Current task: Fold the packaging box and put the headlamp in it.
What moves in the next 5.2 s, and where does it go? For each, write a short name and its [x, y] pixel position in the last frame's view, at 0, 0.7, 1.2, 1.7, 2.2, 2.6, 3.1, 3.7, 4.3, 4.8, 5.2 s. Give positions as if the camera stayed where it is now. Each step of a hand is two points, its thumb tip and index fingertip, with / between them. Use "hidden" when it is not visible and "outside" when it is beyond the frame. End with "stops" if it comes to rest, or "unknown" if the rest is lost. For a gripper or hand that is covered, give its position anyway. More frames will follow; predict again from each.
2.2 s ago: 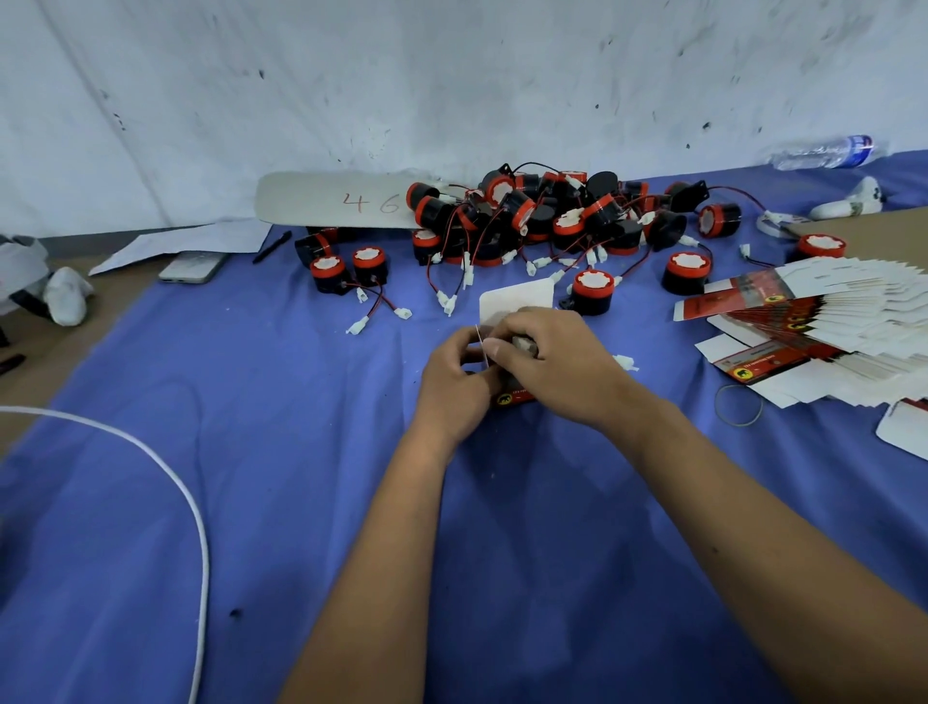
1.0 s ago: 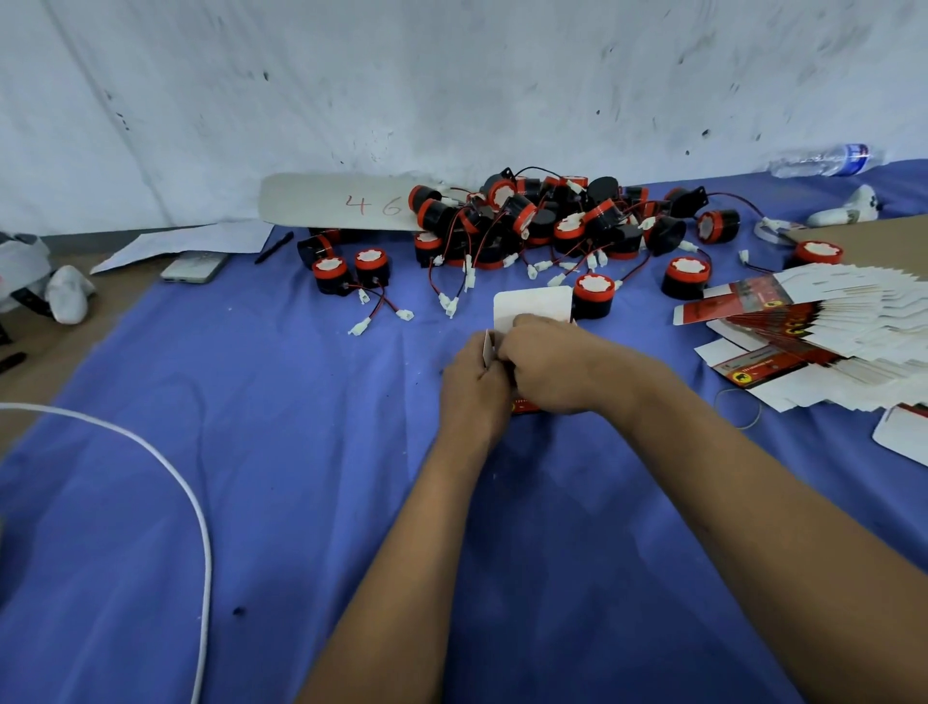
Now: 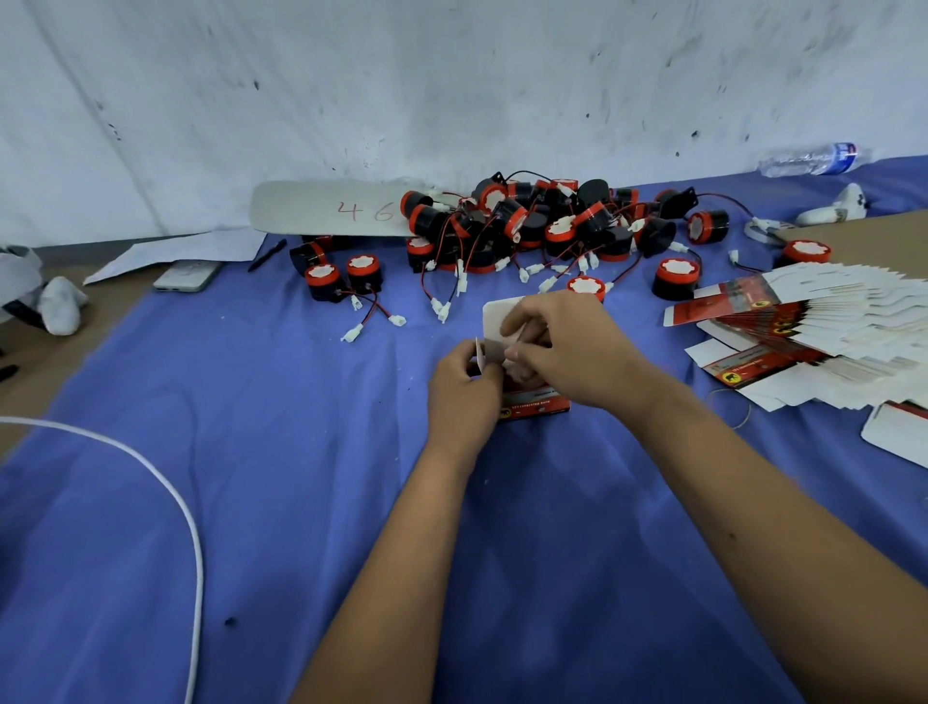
left hand: [493, 354]/[511, 364] [494, 384]/[517, 361] [498, 385]/[522, 362] [487, 351]/[499, 374] [520, 366]/[525, 356] [514, 377]/[524, 358] [520, 411]/[528, 369] [521, 404]/[528, 370] [521, 418]/[520, 362] stops
right hand: [515, 346]/[507, 342] [512, 386]/[520, 406] [510, 376]/[520, 382] [524, 341]/[532, 339] [546, 369]/[538, 341] [532, 381]/[535, 369] [531, 406]/[536, 375] [527, 402]/[539, 378] [533, 391]/[522, 357] [535, 378]/[518, 354] [531, 389]/[522, 366]

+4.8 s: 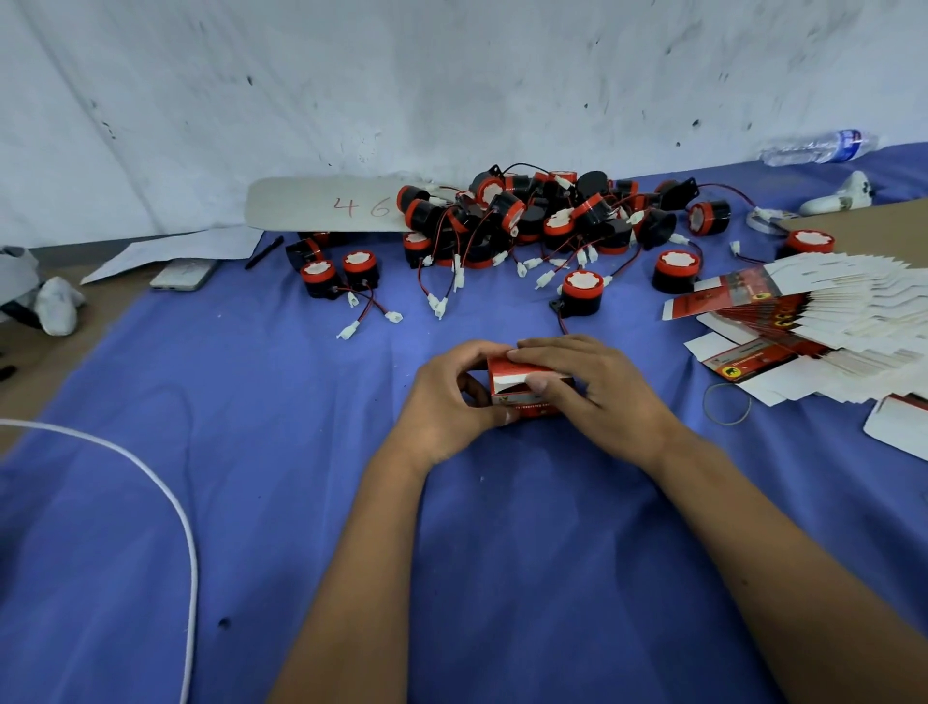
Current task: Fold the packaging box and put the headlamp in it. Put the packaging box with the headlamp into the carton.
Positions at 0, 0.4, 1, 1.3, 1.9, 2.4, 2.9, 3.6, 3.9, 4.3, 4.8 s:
red and white packaging box: [521, 385] [528, 384] [524, 381] [521, 380] [516, 374] [762, 355] hidden hidden hidden hidden hidden
red and white packaging box: [726, 292] [726, 292] [726, 292] [726, 292] [726, 292] [726, 292] [726, 292] [726, 292] [726, 292] [724, 305] [659, 272]
left hand: [516, 414]/[514, 357] [518, 415]/[507, 350] [507, 392]/[503, 375] [507, 391]/[510, 369] [522, 392]/[507, 383] [743, 364]/[750, 350] unknown
right hand: [530, 374]/[514, 350] [527, 385]/[517, 362] [551, 378]/[547, 368] [540, 382]/[539, 377] [539, 400]/[545, 389] [802, 370]/[808, 360] unknown

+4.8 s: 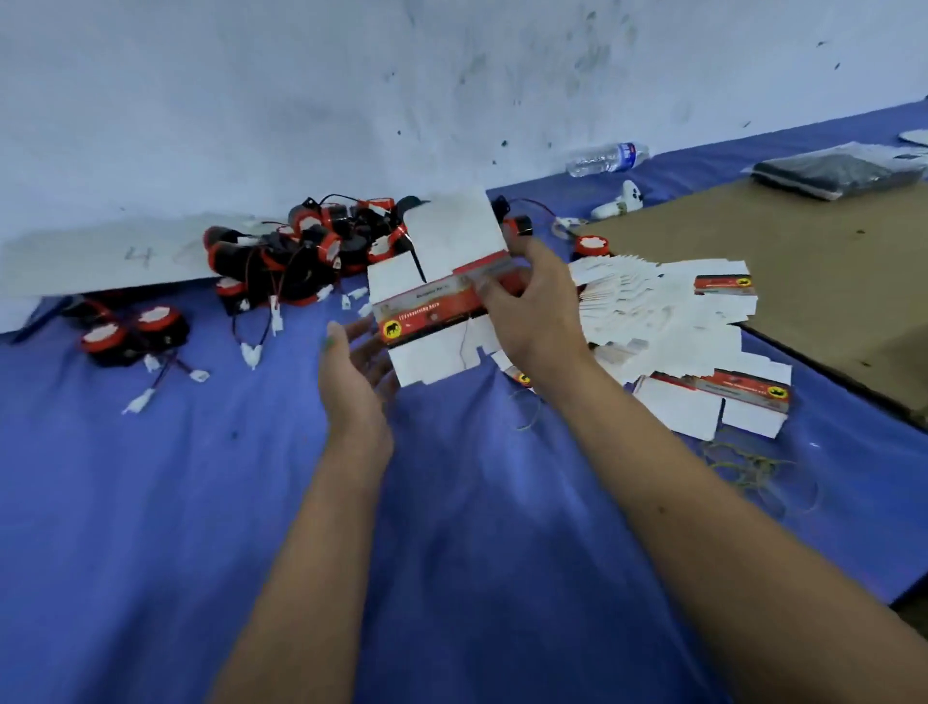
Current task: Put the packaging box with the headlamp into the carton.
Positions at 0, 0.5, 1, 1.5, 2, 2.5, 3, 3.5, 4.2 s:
red and white packaging box: [442, 298] [319, 433] [317, 399] [305, 443] [295, 444] [310, 418] [351, 376] [338, 401] [311, 405]
left hand: [334, 325]/[371, 325] [271, 435]/[291, 430] [220, 388]/[266, 397] [275, 454]/[288, 426] [254, 442]/[285, 418] [245, 454]/[252, 437] [350, 468]/[279, 327] [348, 433]/[300, 346] [312, 429]/[276, 347]
right hand: [477, 277]/[485, 252] [269, 505]/[311, 352] [283, 468]/[314, 337] [257, 542]/[270, 360] [237, 540]/[270, 357] [270, 493]/[284, 354] [339, 353]/[298, 378] [317, 365]/[280, 419] [327, 355]/[279, 412]

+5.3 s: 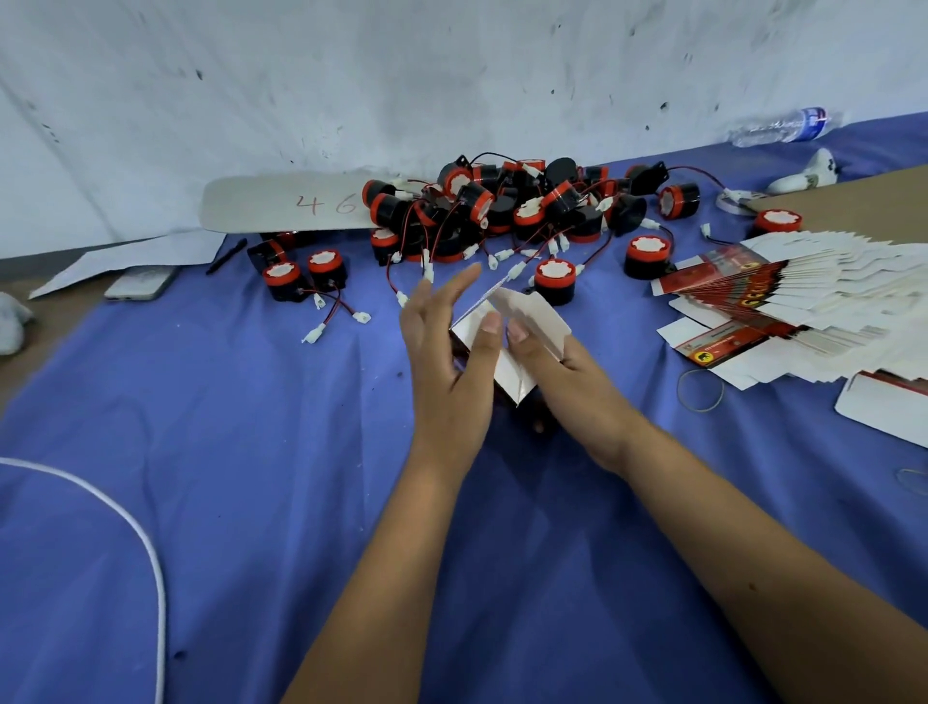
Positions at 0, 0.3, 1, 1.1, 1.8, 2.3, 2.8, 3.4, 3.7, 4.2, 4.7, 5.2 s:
red and white packaging box: [510, 341] [539, 333] [512, 335] [510, 324] [508, 319] [513, 322] [534, 326] [522, 333] [535, 333] [527, 332] [505, 348] [458, 359]
left hand: [492, 315]/[482, 273] [517, 322]/[520, 288] [532, 355]/[527, 316] [532, 351]/[521, 309] [535, 348]/[499, 293] [517, 350]/[512, 298] [511, 370]/[497, 265] [516, 350]/[506, 277] [524, 372]/[528, 279] [524, 370]/[524, 299] [469, 323]/[472, 336] [414, 372]/[426, 349]
right hand: [509, 320]/[489, 311] [549, 302]/[517, 304] [542, 302]/[510, 271] [553, 293]/[514, 260] [567, 277]/[520, 257] [542, 299]/[516, 284] [524, 318]/[532, 294] [508, 335]/[525, 288] [525, 330]/[529, 289] [521, 350]/[529, 290] [488, 375]/[484, 277] [576, 311]/[524, 272]

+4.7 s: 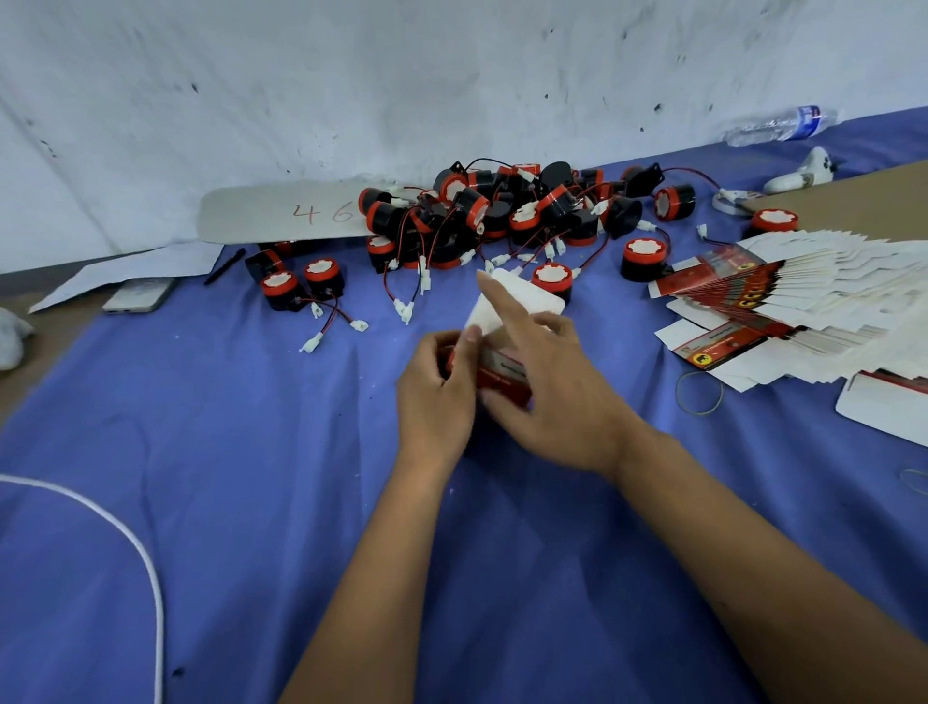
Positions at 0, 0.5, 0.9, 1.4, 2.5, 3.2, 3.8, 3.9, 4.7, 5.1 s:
red and white packaging box: [502, 356] [455, 366] [427, 360] [442, 372] [466, 377] [474, 377] [471, 383] [470, 381] [492, 373] [484, 374]
red and black round headlamp: [552, 282] [543, 293] [540, 375] [471, 356] [464, 376] [471, 373] [467, 384] [467, 378] [487, 372] hidden
left hand: [465, 330]/[469, 344] [411, 380]/[423, 357] [385, 386]/[389, 353] [423, 372]/[429, 351] [442, 360]/[459, 352] [446, 361]/[442, 361] [454, 368]/[454, 373] [453, 370]/[455, 365] [462, 357]/[446, 342] [477, 356]/[456, 349]
right hand: [484, 383]/[479, 285] [573, 315]/[520, 277] [511, 318]/[582, 349] [473, 375]/[450, 322] [474, 352]/[476, 343] [503, 300]/[503, 311] [480, 331]/[467, 338] [486, 327]/[472, 338] [520, 303]/[520, 297] [486, 347]/[470, 351]

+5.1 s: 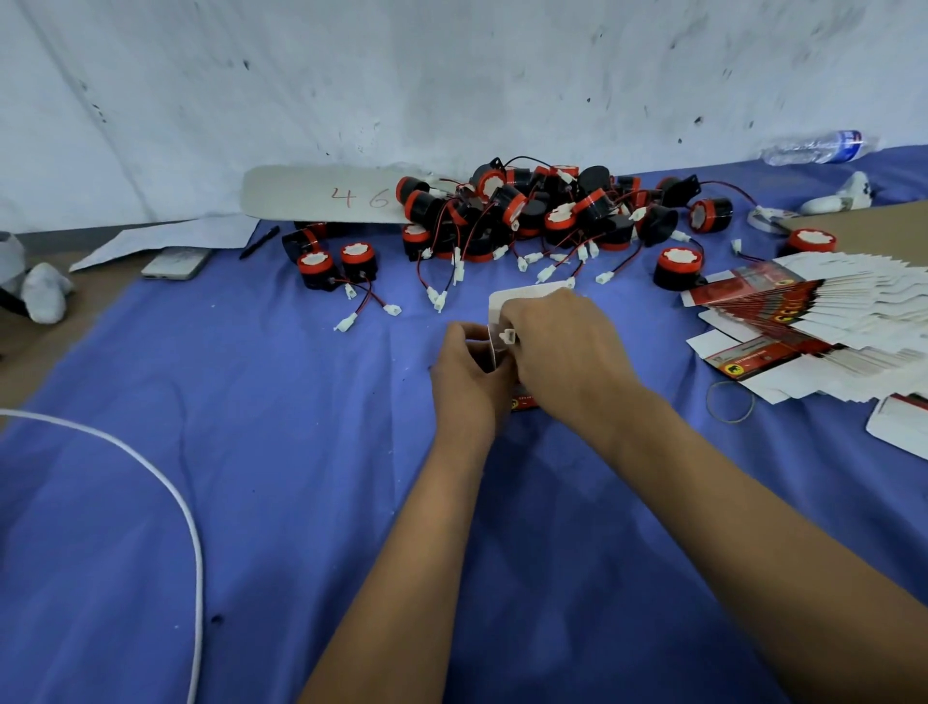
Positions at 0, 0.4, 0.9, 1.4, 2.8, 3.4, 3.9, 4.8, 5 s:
red and white packaging box: [519, 366] [519, 364] [528, 353] [523, 367] [528, 355] [529, 360] [542, 363] [536, 355] [535, 356]
left hand: [513, 347]/[495, 339] [507, 358]/[492, 345] [499, 353]/[491, 354] [515, 350]/[500, 347] [517, 354]/[509, 334] [525, 349]/[505, 349] [525, 348]/[514, 351] [494, 320]/[514, 348] [482, 327]/[510, 346]
right hand: [526, 338]/[511, 341] [521, 333]/[511, 341] [472, 332]/[506, 353] [507, 316]/[511, 317] [473, 303]/[511, 367] [515, 331]/[531, 336] [529, 345]/[519, 341] [542, 371]/[528, 382] [541, 370]/[531, 382]

